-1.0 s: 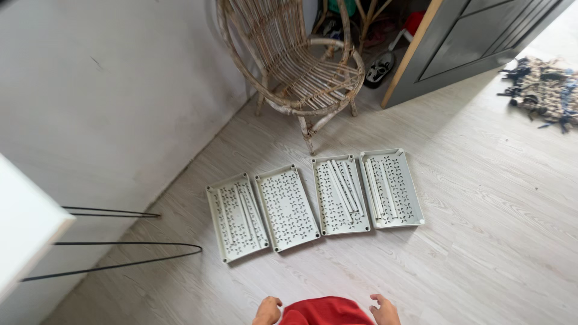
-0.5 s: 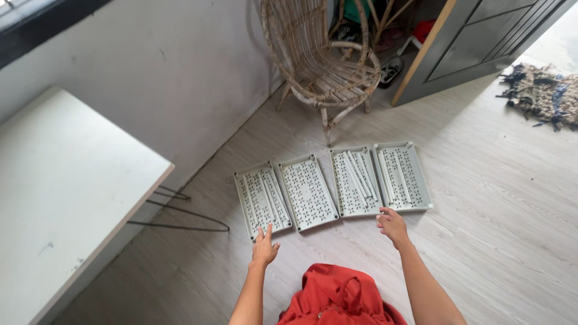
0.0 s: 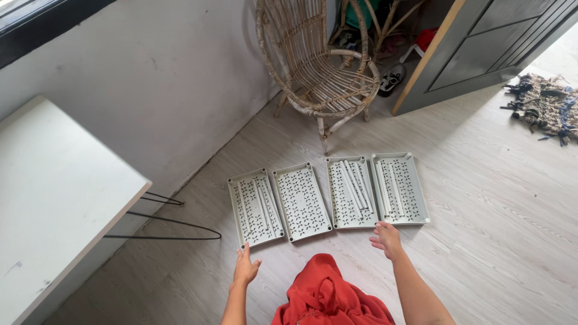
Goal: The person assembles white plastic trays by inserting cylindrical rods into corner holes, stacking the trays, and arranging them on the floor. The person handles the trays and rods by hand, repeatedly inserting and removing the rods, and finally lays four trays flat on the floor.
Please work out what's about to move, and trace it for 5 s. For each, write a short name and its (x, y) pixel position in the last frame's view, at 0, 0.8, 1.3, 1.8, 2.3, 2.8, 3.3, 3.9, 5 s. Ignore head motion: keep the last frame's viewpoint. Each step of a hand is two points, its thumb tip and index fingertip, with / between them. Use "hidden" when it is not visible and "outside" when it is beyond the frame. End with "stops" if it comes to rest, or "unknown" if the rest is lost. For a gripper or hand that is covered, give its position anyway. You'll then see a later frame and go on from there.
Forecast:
white perforated plastic tray: (256, 209) (256, 209) (265, 205) (275, 208) (298, 203) (295, 190) (294, 177) stops
white perforated plastic tray: (302, 201) (302, 201) (310, 196) (325, 178) stops
white perforated plastic tray: (351, 192) (351, 192) (350, 188) (360, 168) stops
white perforated plastic tray: (399, 189) (399, 189) (395, 187) (399, 165) stops
white plastic rod: (266, 206) (266, 206) (266, 206) (266, 206) (266, 206) (318, 175) (310, 171) (295, 175) (300, 203)
left hand: (262, 256)/(246, 235) (281, 222)/(266, 208) (291, 232)/(286, 215) (307, 234)/(297, 215) (285, 218)/(283, 208) (289, 233)/(280, 227) (299, 198)/(294, 186) (289, 212)/(283, 200) (300, 232)/(303, 220)
right hand: (375, 221)/(376, 219) (369, 206)/(381, 195) (380, 218)/(382, 208) (348, 219)/(350, 199) (315, 216)/(318, 214) (306, 193)/(307, 189) (314, 189)/(311, 187) (299, 204)/(299, 198) (314, 216)/(311, 219)

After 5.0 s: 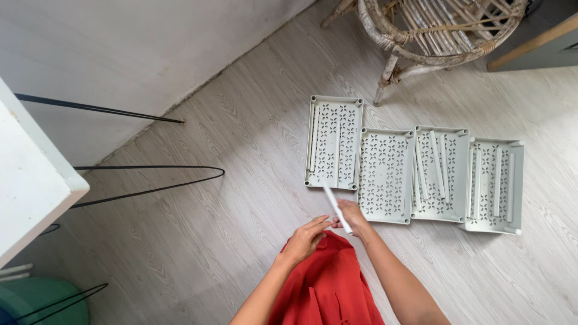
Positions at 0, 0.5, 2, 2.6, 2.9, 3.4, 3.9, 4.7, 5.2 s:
white perforated plastic tray: (334, 143) (334, 143) (334, 143) (334, 143) (315, 159) (299, 152) (297, 156) (308, 162) (306, 163)
white plastic rod: (337, 208) (358, 190) (338, 168) (303, 151) (303, 151) (277, 186) hidden hidden hidden
white plastic rod: (338, 152) (338, 152) (338, 152) (338, 152) (313, 159) (349, 138) (360, 158) (361, 182) (355, 188)
left hand: (322, 235)/(330, 223) (322, 227)/(326, 219) (302, 210)/(305, 204) (302, 211)/(306, 192) (279, 211)/(287, 198) (306, 195)/(291, 202) (281, 212)/(283, 210) (261, 191)/(263, 192) (265, 191)/(265, 191)
right hand: (339, 203)/(334, 202) (373, 212)/(371, 208) (362, 199)/(361, 200) (321, 188)/(318, 179) (301, 193)/(305, 186) (363, 164)/(359, 166) (372, 168)/(375, 167) (375, 182)/(376, 183) (367, 192)/(368, 191)

